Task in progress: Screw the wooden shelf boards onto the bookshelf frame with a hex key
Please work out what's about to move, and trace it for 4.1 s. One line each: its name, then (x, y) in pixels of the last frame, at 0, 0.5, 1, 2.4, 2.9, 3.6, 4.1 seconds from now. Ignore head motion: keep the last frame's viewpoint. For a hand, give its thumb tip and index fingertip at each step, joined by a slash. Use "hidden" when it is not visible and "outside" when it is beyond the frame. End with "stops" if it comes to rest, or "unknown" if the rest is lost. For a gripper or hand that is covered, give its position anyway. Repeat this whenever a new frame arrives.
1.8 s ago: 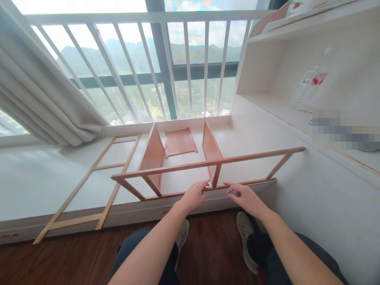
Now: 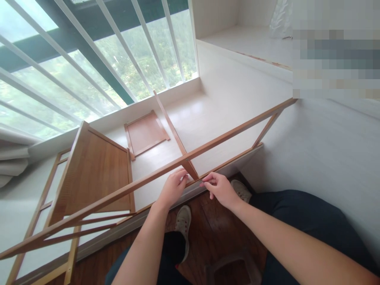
left hand: (187, 176)/(193, 179) (186, 173)/(190, 171) stops

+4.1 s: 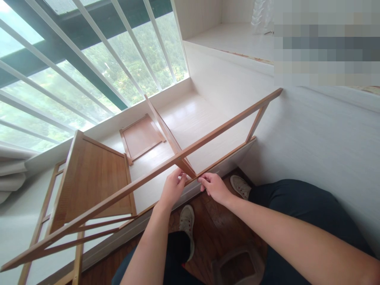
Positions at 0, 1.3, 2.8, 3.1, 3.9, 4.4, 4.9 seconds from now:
small silver hex key: hidden hidden (195, 192) (196, 189) (199, 185) (200, 186) hidden
left hand: (185, 175)/(189, 172) (180, 180)/(185, 178) (205, 187)/(207, 190) (205, 186)/(204, 189) (200, 180)/(201, 185) (201, 181)/(203, 187) (203, 181)/(205, 184)
right hand: (199, 179)/(199, 184) (208, 178)/(204, 178) (204, 192)/(197, 196) (205, 190)/(199, 194) (200, 190)/(203, 196) stops

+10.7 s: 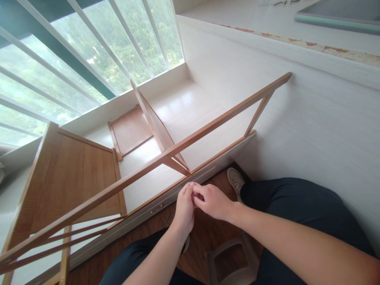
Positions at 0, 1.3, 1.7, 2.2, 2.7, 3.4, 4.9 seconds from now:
right hand: (194, 197)/(197, 201) (196, 188)/(199, 193) (196, 189)/(199, 194) (196, 191)/(199, 196) (196, 194)/(197, 199) (194, 197)/(197, 201) (195, 203)/(197, 206)

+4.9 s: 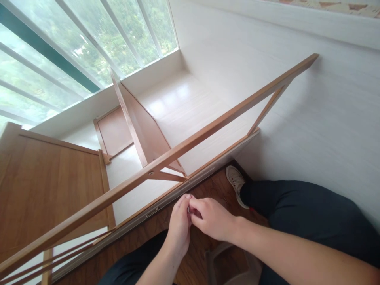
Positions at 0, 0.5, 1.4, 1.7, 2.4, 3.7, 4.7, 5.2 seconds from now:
left hand: (192, 194)/(192, 202) (191, 185)/(193, 191) (192, 189)/(195, 194) (192, 189)/(195, 194) (192, 184)/(196, 183) stops
right hand: (191, 212)/(194, 215) (191, 200)/(196, 208) (192, 199)/(197, 207) (192, 199)/(197, 206) (196, 191)/(199, 200) (196, 190)/(199, 200) stops

